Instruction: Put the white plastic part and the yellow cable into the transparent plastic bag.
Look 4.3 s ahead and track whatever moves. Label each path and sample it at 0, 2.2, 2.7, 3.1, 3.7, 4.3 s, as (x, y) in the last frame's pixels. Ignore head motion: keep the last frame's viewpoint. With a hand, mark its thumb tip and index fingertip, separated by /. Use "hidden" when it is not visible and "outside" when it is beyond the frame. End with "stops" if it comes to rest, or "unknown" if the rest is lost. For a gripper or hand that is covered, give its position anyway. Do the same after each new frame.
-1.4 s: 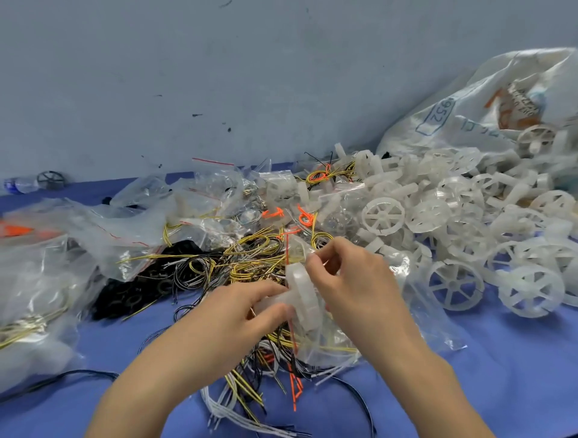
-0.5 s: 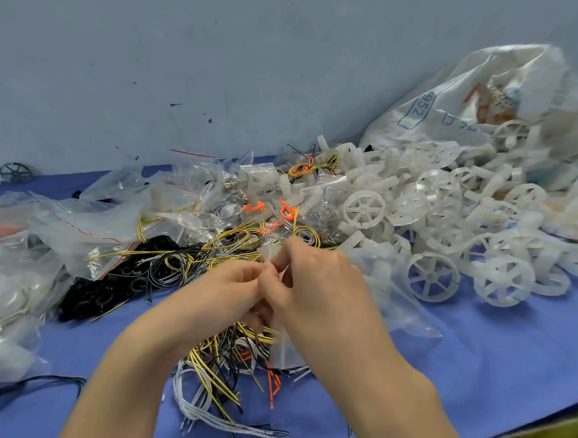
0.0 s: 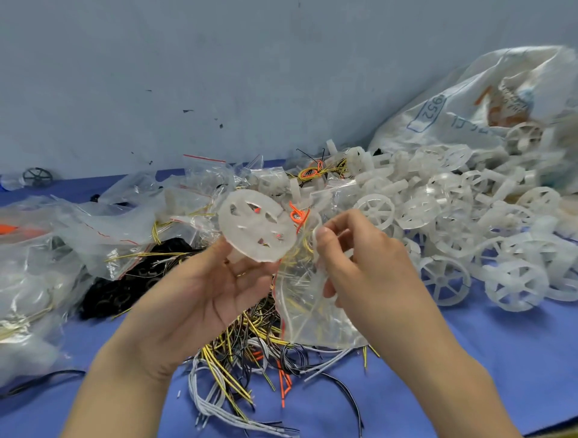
transparent zip bag with red seal: (330, 298) (329, 308) (317, 312) (321, 312) (321, 297) (323, 295)
looped yellow cable: hidden hidden hidden hidden (203, 218) (177, 222)
left hand: (240, 232)/(271, 237) (265, 259)/(281, 257) (199, 258)/(208, 271) (229, 263)/(226, 285) (179, 218)/(188, 219) (137, 230)/(153, 230)
right hand: (317, 227)/(319, 243) (296, 241)/(296, 255) (274, 268)/(277, 265) (281, 276)/(275, 271) (299, 255)/(279, 244) (300, 254)/(283, 248)

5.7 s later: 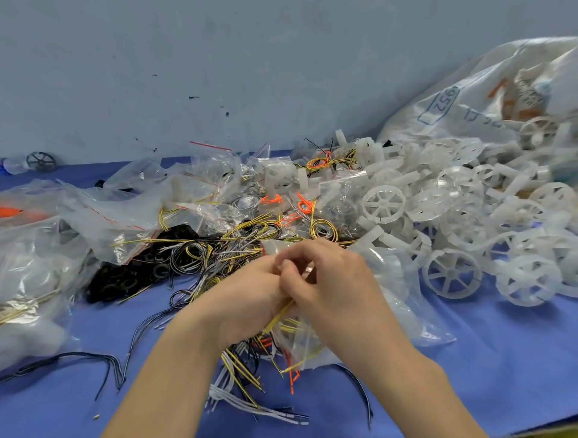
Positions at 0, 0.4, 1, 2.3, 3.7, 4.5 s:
transparent zip bag with red seal: (366, 298) (382, 307) (351, 300) (330, 292) (331, 290) (331, 295)
looped yellow cable: (282, 314) (330, 298) (407, 271) stops
looped gray cable: hidden hidden hidden (183, 238) (178, 224) (234, 225)
right hand: (282, 264)/(274, 262) (268, 272)/(257, 274) (312, 240)/(303, 241) (315, 243)/(309, 248) (312, 247)/(307, 251) (306, 246)/(299, 252)

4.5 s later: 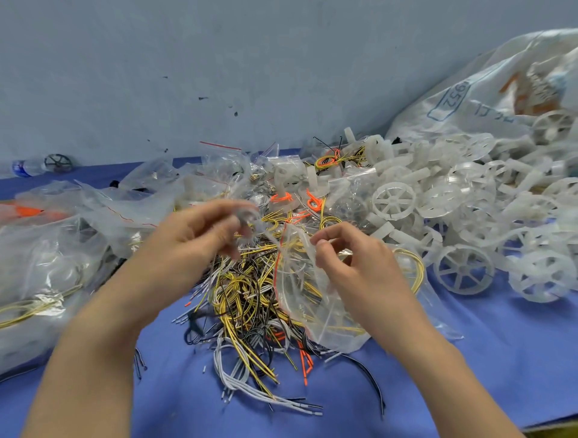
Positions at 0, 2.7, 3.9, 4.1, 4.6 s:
transparent zip bag with red seal: (343, 289) (382, 285) (357, 287) (376, 293) (351, 269)
looped yellow cable: (415, 267) (421, 271) (422, 270) (412, 281) (418, 277)
looped gray cable: (249, 221) (404, 270) (395, 277) (393, 278) hidden
left hand: (237, 217)/(259, 210) (281, 248)/(302, 247) (283, 271)/(284, 253) (268, 269)/(263, 252) (252, 255)/(249, 260)
right hand: (318, 242)/(311, 247) (308, 235)/(299, 235) (315, 243)/(314, 247) (274, 266)/(283, 267) (357, 227)/(355, 232)

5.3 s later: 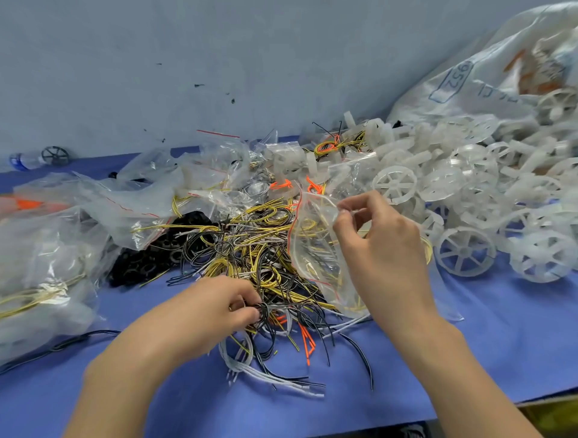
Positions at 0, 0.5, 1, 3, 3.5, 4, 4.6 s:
transparent zip bag with red seal: (339, 257) (339, 260) (343, 257) (396, 268) (397, 267) (379, 270) (362, 275)
looped yellow cable: (427, 251) (427, 250) (429, 249) (417, 254) (412, 250) (410, 251) (407, 253)
looped black cable: (263, 318) (247, 180) (228, 191) hidden hidden hidden hidden
left hand: (264, 306)/(264, 305) (212, 191)/(223, 191) (197, 195)/(219, 182) unknown
right hand: (341, 211)/(340, 214) (342, 213)/(340, 215) (342, 213)/(334, 207) (278, 241)/(276, 240) (296, 232)/(290, 226) (306, 222)/(296, 218) (301, 223)/(292, 221)

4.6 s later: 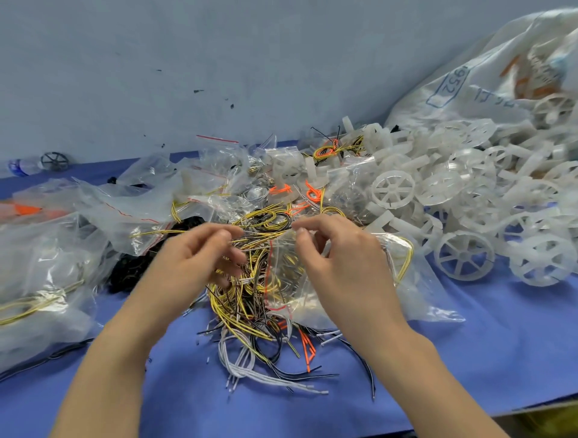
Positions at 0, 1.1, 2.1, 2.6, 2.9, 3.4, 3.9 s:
transparent zip bag with red seal: (361, 280) (355, 277) (379, 282) (377, 278) (376, 278) (360, 282) (353, 280)
left hand: (222, 233)/(243, 234) (181, 260)/(178, 250) (307, 272)/(325, 271) unknown
right hand: (300, 229)/(291, 227) (306, 230)/(293, 228) (300, 234)/(290, 230) (280, 255)/(270, 248) (281, 255)/(270, 248) (307, 236)/(296, 230) (304, 236)/(293, 232)

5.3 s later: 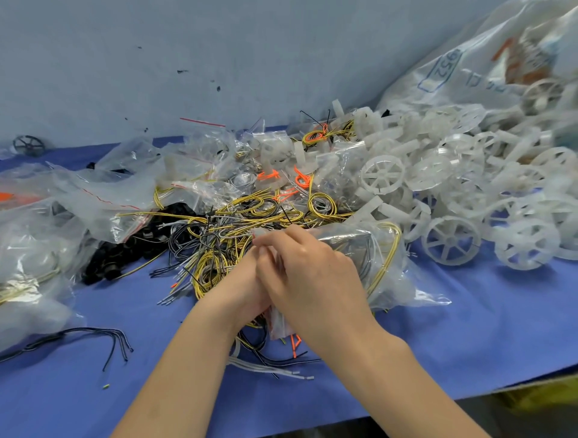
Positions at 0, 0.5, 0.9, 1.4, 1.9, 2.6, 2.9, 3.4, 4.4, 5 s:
transparent zip bag with red seal: (357, 266) (358, 265) (346, 266) (344, 267) (348, 266) (358, 265) (355, 268) (360, 270) (360, 265) (349, 266)
looped yellow cable: (390, 251) (391, 251) (390, 248) (390, 247) (391, 248) (390, 247) (392, 250) (397, 240) (394, 245) (393, 240)
small black plastic cap: hidden hidden hidden hidden hidden hidden hidden (278, 245) hidden (272, 258)
left hand: (293, 251)/(305, 251) (258, 267)/(287, 254) (125, 254)/(128, 243) (127, 279)/(137, 260) (139, 261)/(146, 247) (273, 272)/(285, 278) (262, 275)/(286, 268) (278, 242)/(288, 236) (278, 283)/(281, 264) (272, 242)/(277, 254)
right hand: (259, 246)/(251, 241) (261, 248)/(253, 243) (267, 242)/(257, 240) (265, 240)/(257, 240) (270, 238)/(259, 241) (254, 249)/(244, 238) (253, 259)/(244, 255) (292, 229)/(279, 221) (262, 254)/(247, 246) (289, 227)/(274, 219)

